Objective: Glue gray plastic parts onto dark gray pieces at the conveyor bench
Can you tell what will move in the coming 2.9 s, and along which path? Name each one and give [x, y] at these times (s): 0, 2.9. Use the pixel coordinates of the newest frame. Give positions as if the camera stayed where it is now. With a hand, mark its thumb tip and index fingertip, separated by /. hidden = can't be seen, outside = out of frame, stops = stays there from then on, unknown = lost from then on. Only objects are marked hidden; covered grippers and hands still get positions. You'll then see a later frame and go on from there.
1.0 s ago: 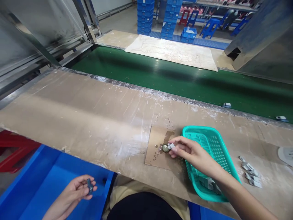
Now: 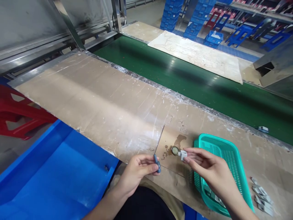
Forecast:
small gray plastic part: [184, 155] outside
dark gray plastic piece: [157, 163] outside
right hand: [185, 158]/[183, 151] [192, 153]/[186, 148]

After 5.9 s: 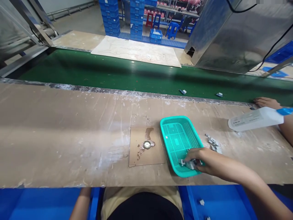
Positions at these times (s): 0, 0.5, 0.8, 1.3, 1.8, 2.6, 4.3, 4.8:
small gray plastic part: hidden [187, 152] [165, 142] [135, 148] [131, 150] [125, 159] [177, 95] [177, 95]
dark gray plastic piece: hidden hidden hidden [57, 213] [99, 180] [138, 153] [176, 97] [176, 97]
small gray plastic part: hidden hidden hidden hidden hidden hidden [167, 149] [137, 152]
right hand: [194, 165]/[184, 163] [188, 154]/[183, 150] [171, 142]/[167, 140] [150, 147]/[145, 145] [149, 149]/[148, 146] [147, 151]/[145, 148] [173, 147]/[170, 144] [151, 147]/[150, 146]

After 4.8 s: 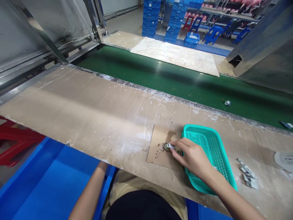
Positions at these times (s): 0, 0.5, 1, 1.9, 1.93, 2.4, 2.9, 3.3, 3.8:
small gray plastic part: [170, 146] [170, 143] [171, 165] [190, 112] [194, 107] [292, 114] stops
dark gray plastic piece: hidden [97, 165] [136, 162] [186, 112] [191, 107] [287, 113] stops
small gray plastic part: hidden hidden hidden [194, 168] [194, 168] [194, 168] [196, 163] [193, 146] [176, 144]
right hand: [174, 148]/[172, 147] [175, 148]/[172, 146] [177, 158]/[175, 152] [189, 115]/[190, 114] [193, 111]/[193, 110] [213, 121]/[210, 121] [197, 165]/[192, 164] [193, 146]/[184, 139] [175, 145]/[169, 141]

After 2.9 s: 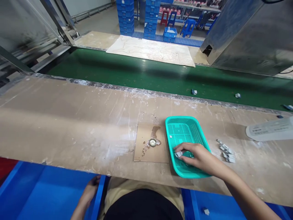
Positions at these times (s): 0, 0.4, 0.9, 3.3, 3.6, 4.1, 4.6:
small gray plastic part: [179, 154] [170, 139] [155, 140] [198, 93] stops
dark gray plastic piece: [92, 190] [91, 190] [89, 189] [194, 93] stops
small gray plastic part: hidden hidden hidden hidden [186, 156] [173, 144] [153, 142]
left hand: [104, 186]/[103, 179] [102, 200]/[101, 192] [93, 190]/[92, 186] unknown
right hand: [180, 156]/[176, 155] [170, 139]/[164, 134] [157, 141]/[151, 138] [192, 158]/[188, 154] [186, 155]/[180, 153] [173, 143]/[168, 141] [157, 142]/[150, 141]

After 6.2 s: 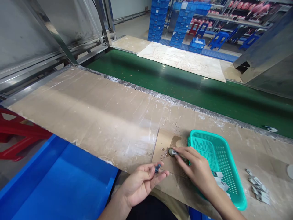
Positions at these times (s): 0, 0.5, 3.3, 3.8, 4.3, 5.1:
small gray plastic part: [174, 152] [171, 165] [224, 106] [206, 120] stops
dark gray plastic piece: [157, 167] [166, 156] [225, 108] [201, 121] [200, 119] [190, 144]
left hand: [157, 169]/[162, 166] [162, 156]/[162, 154] unknown
right hand: [178, 156]/[173, 150] [174, 172]/[173, 164] [221, 105]/[222, 107] [203, 124]/[203, 118] [205, 123]/[204, 117] [220, 145]/[221, 144]

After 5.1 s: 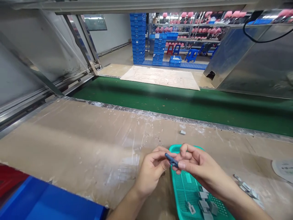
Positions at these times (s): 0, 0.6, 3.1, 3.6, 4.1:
small gray plastic part: [183, 132] [183, 132] [194, 176] [194, 191] [171, 214]
dark gray plastic piece: [172, 161] [168, 173] [142, 207] [142, 207] [142, 211]
left hand: [172, 160]/[175, 154] [172, 172]/[169, 171] [134, 162]/[130, 161] [138, 219]/[134, 195] outside/[140, 202]
right hand: [178, 163]/[184, 160] [170, 170]/[182, 168] [192, 182]/[192, 169] [193, 196]/[199, 182] outside/[173, 199]

